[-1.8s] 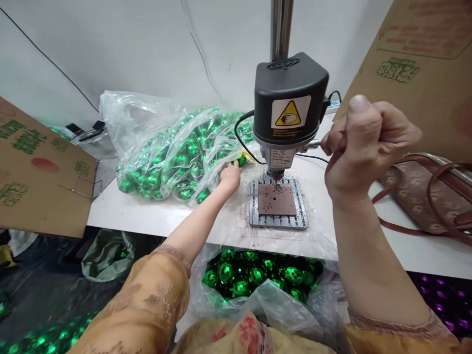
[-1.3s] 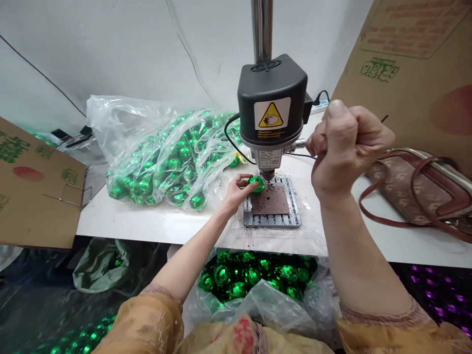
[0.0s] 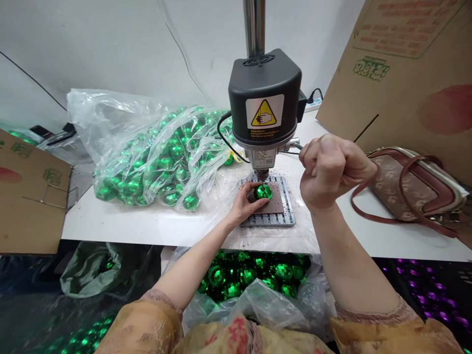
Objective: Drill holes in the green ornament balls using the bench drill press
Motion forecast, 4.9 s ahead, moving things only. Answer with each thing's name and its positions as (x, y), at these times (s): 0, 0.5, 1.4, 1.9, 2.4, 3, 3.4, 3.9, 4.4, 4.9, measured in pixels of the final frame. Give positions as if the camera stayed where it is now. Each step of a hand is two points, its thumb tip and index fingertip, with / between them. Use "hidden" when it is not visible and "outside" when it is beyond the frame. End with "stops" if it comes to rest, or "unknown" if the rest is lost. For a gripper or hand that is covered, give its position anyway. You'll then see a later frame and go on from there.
green faceted ornament ball: hidden hidden hidden (227, 161) (238, 176) (255, 192) (262, 194) stops
left hand: (269, 199)/(262, 185) (269, 199)/(262, 185) (271, 322)/(290, 292) (232, 169)/(234, 161) (246, 179)/(241, 167) (262, 200)/(258, 183) (270, 199)/(266, 182) (271, 202)/(262, 184) stops
right hand: (325, 138)/(329, 172) (316, 158)/(325, 183) (332, 90)/(329, 140) (328, 100)/(325, 146) (332, 96)/(326, 146) (331, 98)/(324, 146) (327, 103)/(327, 148) (328, 128)/(333, 166) (320, 146)/(329, 176) (311, 164)/(324, 186)

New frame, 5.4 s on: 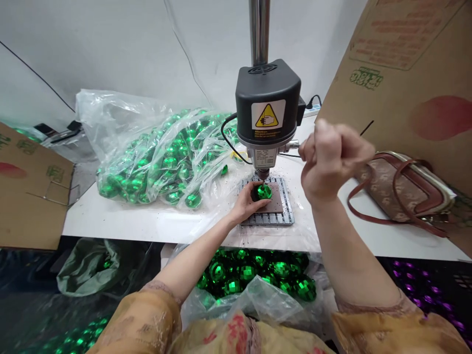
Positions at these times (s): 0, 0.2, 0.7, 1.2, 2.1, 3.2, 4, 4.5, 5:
green faceted ornament ball: (223, 170) (223, 170) (223, 170) (223, 166) (257, 185) (264, 191) stops
left hand: (271, 198)/(263, 183) (266, 205)/(255, 191) (276, 284)/(293, 270) (226, 171)/(231, 167) (259, 186)/(255, 176) (269, 200)/(263, 184) stops
right hand: (320, 123)/(319, 160) (322, 93)/(327, 131) (322, 103)/(326, 135) (328, 96)/(323, 142) (328, 101)/(323, 142) (327, 100)/(326, 142) (319, 143)/(324, 173) (311, 159)/(324, 182) (317, 92)/(319, 135)

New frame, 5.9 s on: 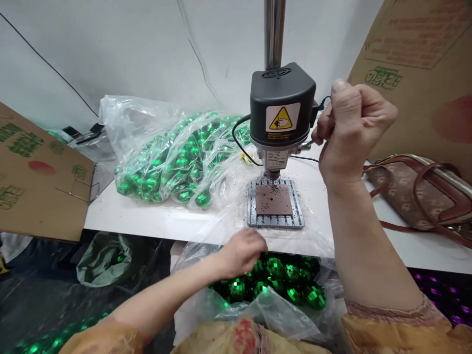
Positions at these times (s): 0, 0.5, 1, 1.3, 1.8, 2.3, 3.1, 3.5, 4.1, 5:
green faceted ornament ball: hidden hidden hidden (258, 190) (267, 191) (272, 193) (273, 193) (272, 193) (265, 201) hidden
right hand: (340, 74)/(336, 123) (342, 78)/(333, 127) (343, 75)/(336, 126) (346, 72)/(337, 124) (343, 76)/(337, 126) (346, 77)/(337, 128) (333, 145)/(336, 174) (325, 157)/(336, 182) (342, 86)/(340, 133) (340, 99)/(337, 143)

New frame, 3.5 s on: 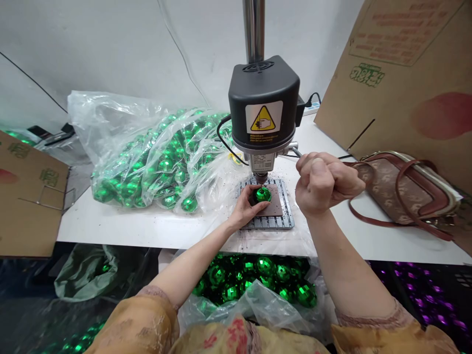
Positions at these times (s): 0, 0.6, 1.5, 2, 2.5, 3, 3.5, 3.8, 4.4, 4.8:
green faceted ornament ball: (262, 195) (255, 204) hidden hidden hidden hidden hidden hidden hidden hidden
green faceted ornament ball: hidden hidden hidden hidden hidden (239, 187) (248, 192) (256, 193) (261, 196) (261, 196)
left hand: (269, 202)/(261, 188) (265, 209)/(254, 198) (236, 204)/(241, 204) (248, 159)/(244, 155) unknown
right hand: (311, 162)/(324, 187) (328, 84)/(326, 135) (326, 99)/(324, 146) (324, 101)/(319, 148) (324, 103)/(316, 150) (328, 101)/(320, 149) (330, 102)/(325, 147) (331, 99)/(326, 147) (326, 116)/(327, 157) (320, 148)/(325, 178)

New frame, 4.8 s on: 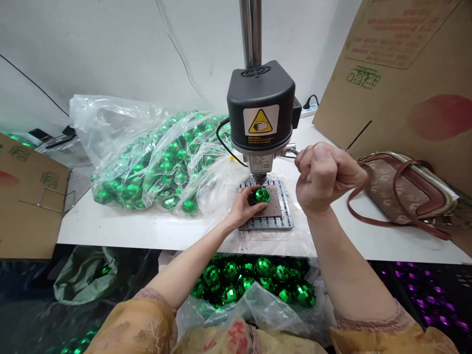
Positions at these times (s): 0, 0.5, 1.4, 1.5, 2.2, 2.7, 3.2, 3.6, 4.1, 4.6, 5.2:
green faceted ornament ball: hidden hidden hidden hidden hidden (240, 190) (250, 187) (259, 192) (261, 196) stops
left hand: (267, 203)/(260, 187) (268, 203)/(261, 187) (243, 296)/(251, 264) (240, 295)/(247, 265) (230, 180)/(228, 178) (246, 193)/(247, 187) (251, 187)/(246, 179) (263, 197)/(258, 181) (268, 203)/(260, 188) stops
right hand: (315, 149)/(322, 178) (307, 168)/(318, 189) (321, 105)/(321, 149) (321, 106)/(320, 149) (321, 114)/(316, 155) (323, 113)/(315, 156) (321, 115)/(318, 157) (323, 115)/(320, 157) (323, 118)/(321, 160) (317, 145)/(321, 177) (307, 166)/(319, 189)

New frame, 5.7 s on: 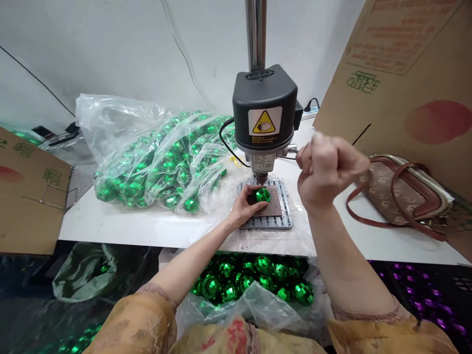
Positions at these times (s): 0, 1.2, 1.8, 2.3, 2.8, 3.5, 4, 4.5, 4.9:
green faceted ornament ball: hidden (217, 176) (249, 197) (255, 193) (261, 195) (262, 197) (262, 196) (262, 198) (254, 226)
left hand: (269, 203)/(261, 189) (222, 185)/(226, 181) (260, 204)/(251, 187) (259, 198)/(257, 185) (266, 201)/(263, 185) (268, 203)/(263, 187) (269, 203)/(263, 187) (269, 203)/(263, 187) (266, 236)/(259, 219)
right hand: (314, 138)/(315, 172) (324, 100)/(320, 144) (323, 104)/(318, 146) (323, 103)/(317, 148) (323, 103)/(319, 148) (319, 145)/(321, 176) (311, 160)/(320, 186) (308, 168)/(316, 192) (319, 96)/(321, 137)

